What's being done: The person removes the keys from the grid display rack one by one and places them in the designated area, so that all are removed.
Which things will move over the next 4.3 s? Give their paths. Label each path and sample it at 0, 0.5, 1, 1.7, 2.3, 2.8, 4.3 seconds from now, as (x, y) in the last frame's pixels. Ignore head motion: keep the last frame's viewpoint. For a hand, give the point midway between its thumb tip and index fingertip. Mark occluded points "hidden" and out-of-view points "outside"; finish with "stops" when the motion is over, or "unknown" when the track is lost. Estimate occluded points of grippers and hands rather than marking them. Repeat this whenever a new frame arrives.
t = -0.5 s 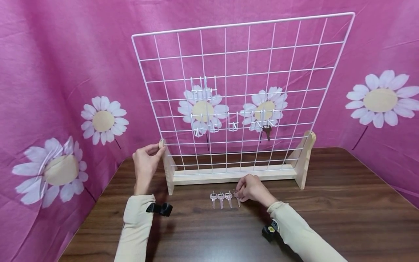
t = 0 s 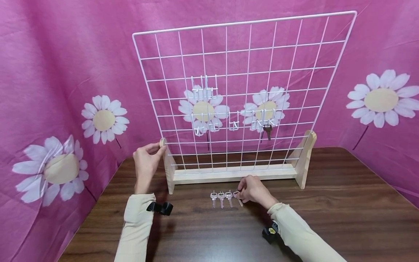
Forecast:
right hand: (242, 198) (241, 197) (241, 197) (255, 169) (281, 132) stops

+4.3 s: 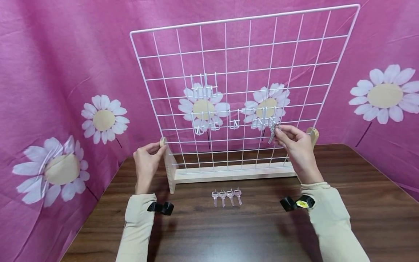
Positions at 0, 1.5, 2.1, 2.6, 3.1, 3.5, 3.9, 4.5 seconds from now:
small silver key: (272, 133) (264, 156) (261, 182) (257, 192) (248, 189) (247, 194) stops
right hand: (282, 129) (269, 154) (271, 186) (265, 194) (253, 189) (253, 194) stops

